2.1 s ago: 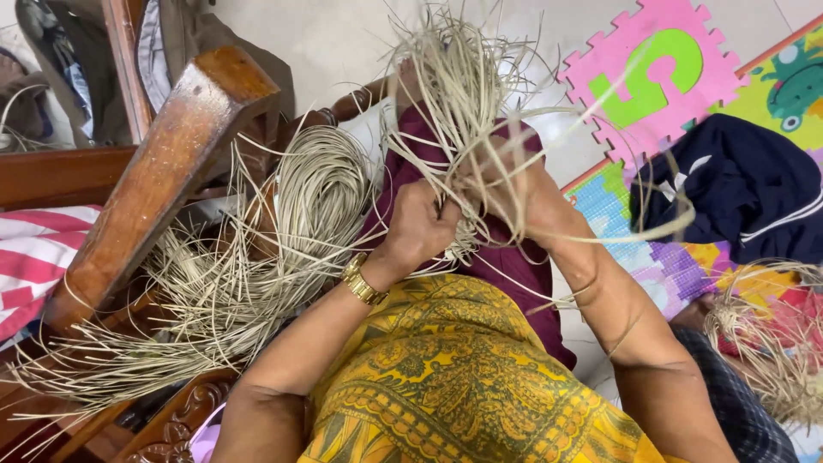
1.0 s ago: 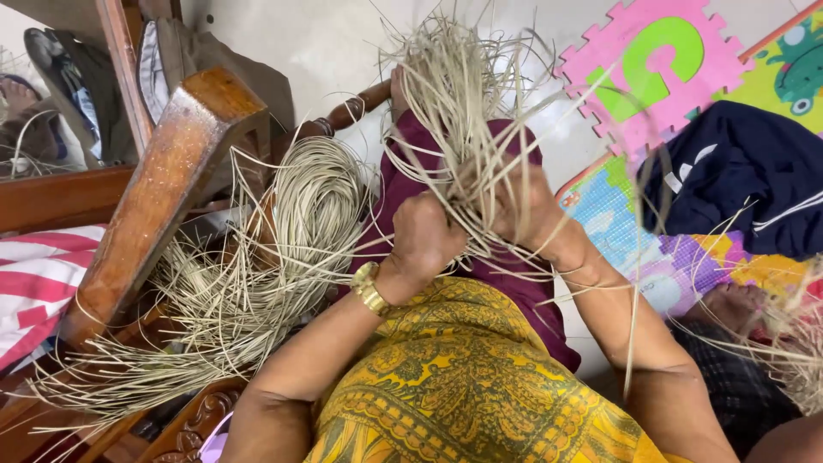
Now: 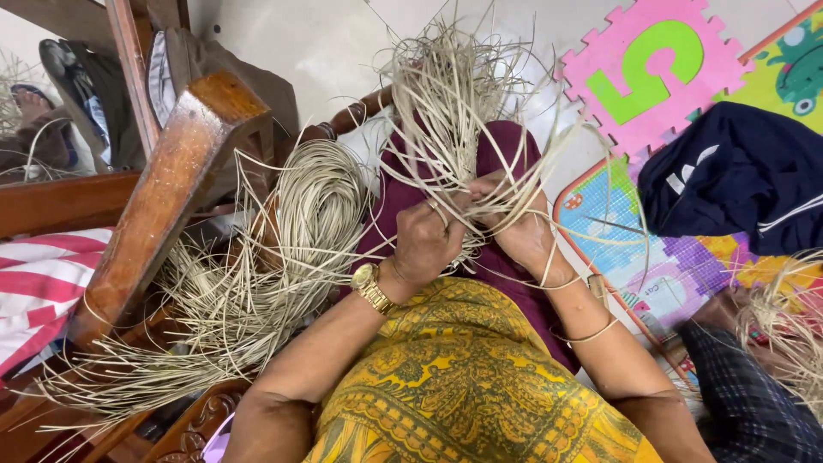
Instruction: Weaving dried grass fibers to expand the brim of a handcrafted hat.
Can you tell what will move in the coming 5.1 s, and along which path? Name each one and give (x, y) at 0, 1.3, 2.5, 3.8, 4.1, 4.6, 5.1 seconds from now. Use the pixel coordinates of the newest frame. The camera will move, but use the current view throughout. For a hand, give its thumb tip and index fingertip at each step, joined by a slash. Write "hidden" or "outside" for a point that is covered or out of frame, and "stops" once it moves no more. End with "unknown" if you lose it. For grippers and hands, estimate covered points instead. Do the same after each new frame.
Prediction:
partly woven dried grass hat: (458, 183) (459, 181) (462, 180) (460, 178) (461, 179) (451, 191) (446, 195)
left hand: (460, 210)/(478, 197) (459, 206)/(463, 193) (456, 192)/(459, 145) (450, 191)/(448, 151) (465, 190)/(460, 152) (361, 84)/(363, 79) (434, 200)/(418, 201)
right hand: (468, 207)/(467, 188) (467, 205)/(467, 195) (523, 168)/(509, 151) (468, 193)/(471, 191) (474, 223)/(475, 210) (521, 270)/(520, 257) (560, 193)/(593, 169)

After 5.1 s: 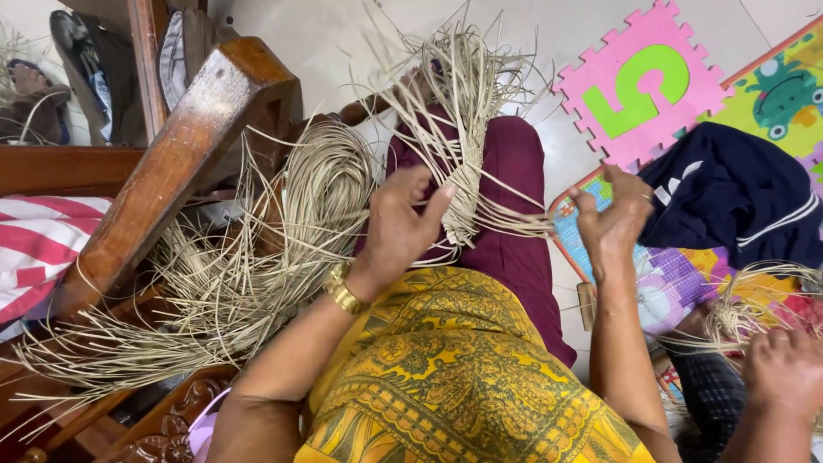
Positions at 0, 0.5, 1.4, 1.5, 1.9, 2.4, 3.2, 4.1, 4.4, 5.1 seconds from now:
partly woven dried grass hat: (463, 180) (451, 188) (441, 186) (440, 186) (447, 189) (451, 190) (458, 185) (439, 167) (437, 166) (434, 151)
left hand: (451, 184)/(434, 185) (430, 193)/(439, 189) (429, 204)/(440, 198) (431, 203)/(441, 201) (435, 199)/(442, 198) (430, 202)/(442, 206) (437, 197)/(437, 214) (430, 194)/(433, 194) (418, 186)/(412, 194) (423, 190)/(420, 182)
right hand: (570, 191)/(604, 169) (450, 219)/(463, 192) (423, 185)/(417, 180) (413, 184)/(410, 184) (457, 214)/(465, 217) (533, 170)/(531, 179) (619, 188)/(646, 172) (425, 240)/(455, 188) (443, 222)/(447, 196) (401, 211)/(398, 211)

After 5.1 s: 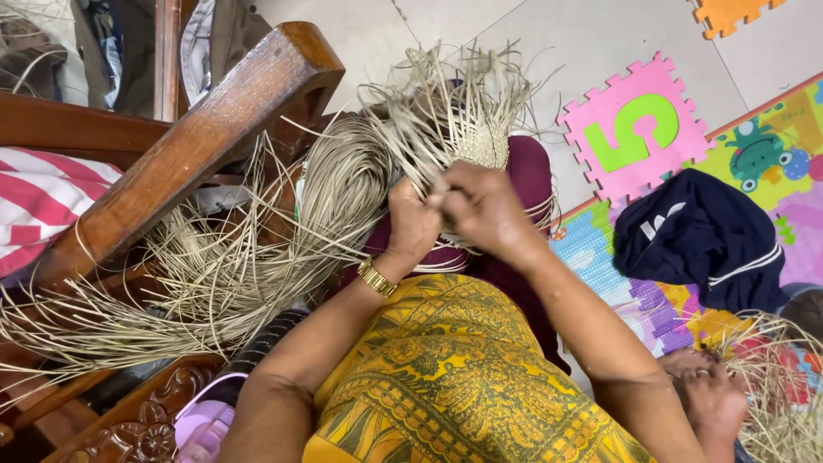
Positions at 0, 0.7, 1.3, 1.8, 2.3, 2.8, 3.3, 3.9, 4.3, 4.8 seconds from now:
partly woven dried grass hat: (472, 152) (469, 169) (467, 171) (459, 163) (461, 170) (460, 171) (463, 164) (462, 169) stops
left hand: (444, 191)/(443, 183) (446, 195)/(436, 186) (431, 196)/(431, 203) (426, 212)/(439, 208) (436, 184)/(443, 191) (441, 194)/(449, 189) (443, 200)/(452, 205) (441, 194)/(448, 189) (440, 191)/(446, 194) (442, 191)/(450, 197)
right hand: (433, 206)/(430, 206) (354, 274)/(322, 260) (489, 215)/(489, 209) (481, 231)/(449, 234) (456, 191)/(452, 167) (434, 186)/(433, 180) (455, 203)/(452, 202) (446, 186)/(437, 181) (447, 186)/(448, 184) (458, 189)/(457, 187)

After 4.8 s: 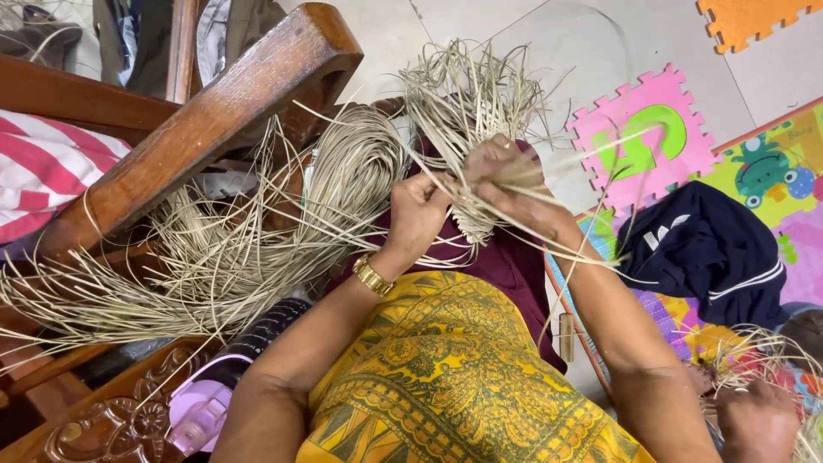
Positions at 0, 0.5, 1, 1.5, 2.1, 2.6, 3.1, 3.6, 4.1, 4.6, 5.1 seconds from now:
partly woven dried grass hat: (476, 170) (479, 173) (481, 175) (480, 177) (482, 180) (488, 180) (483, 182) (486, 182) (488, 184) (493, 179) (485, 176)
left hand: (451, 189)/(459, 195) (457, 184)/(468, 188) (467, 186)/(471, 196) (453, 181)/(462, 193) (456, 176)/(464, 180) (464, 191)/(469, 194) (447, 185)/(455, 186) (460, 193)/(475, 197) (460, 189)/(466, 197) stops
right hand: (467, 188)/(466, 186) (463, 172)/(467, 175) (472, 164)/(466, 169) (477, 187)/(474, 181) (471, 158)/(473, 162) (483, 174)/(482, 169) (482, 174)/(481, 174) (482, 186)/(482, 187) (512, 144)/(510, 133) (641, 150)/(652, 153) (493, 177)/(487, 165)

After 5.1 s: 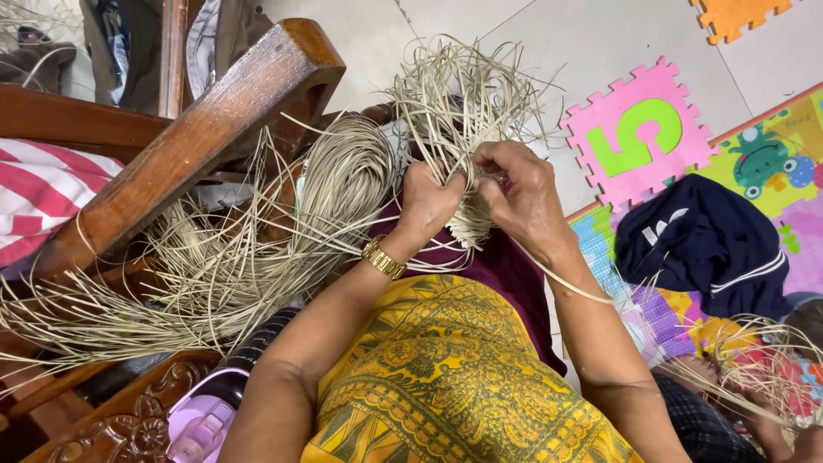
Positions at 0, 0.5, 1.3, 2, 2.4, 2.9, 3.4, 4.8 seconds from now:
left hand: (450, 182)/(451, 196) (451, 178)/(454, 189) (456, 178)/(461, 186) (452, 179)/(460, 182) (455, 184)/(462, 192) (451, 188)/(453, 202) (446, 182)/(445, 198) (461, 169)/(441, 148)
right hand: (480, 174)/(472, 162) (473, 170)/(466, 168) (480, 181)/(482, 180) unknown

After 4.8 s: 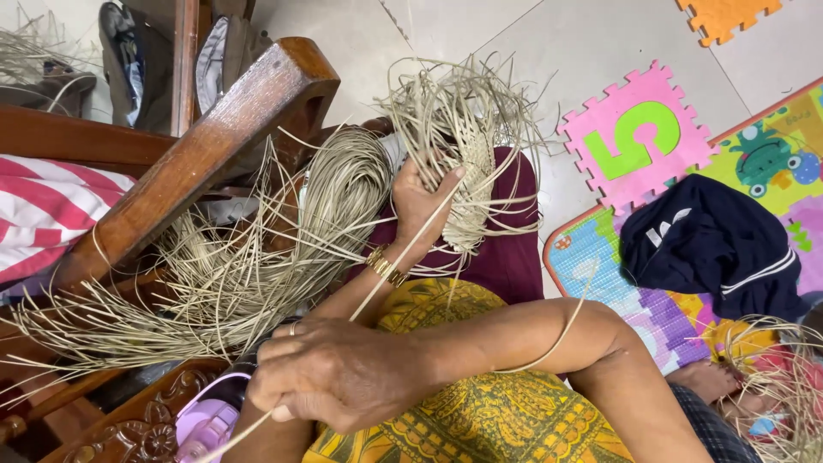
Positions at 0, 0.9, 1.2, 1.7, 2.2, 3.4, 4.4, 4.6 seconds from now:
left hand: (458, 172)/(439, 152) (431, 197)/(432, 197) (431, 204)/(441, 201) (432, 207)/(438, 208) (438, 208)/(443, 206) (438, 216)/(443, 214) (434, 211)/(445, 215) (437, 209)/(447, 211)
right hand: (285, 393)/(291, 402) (493, 195)/(488, 180) (466, 203)/(440, 183) (451, 194)/(448, 172) (438, 199)/(436, 194) (445, 217)/(442, 214) stops

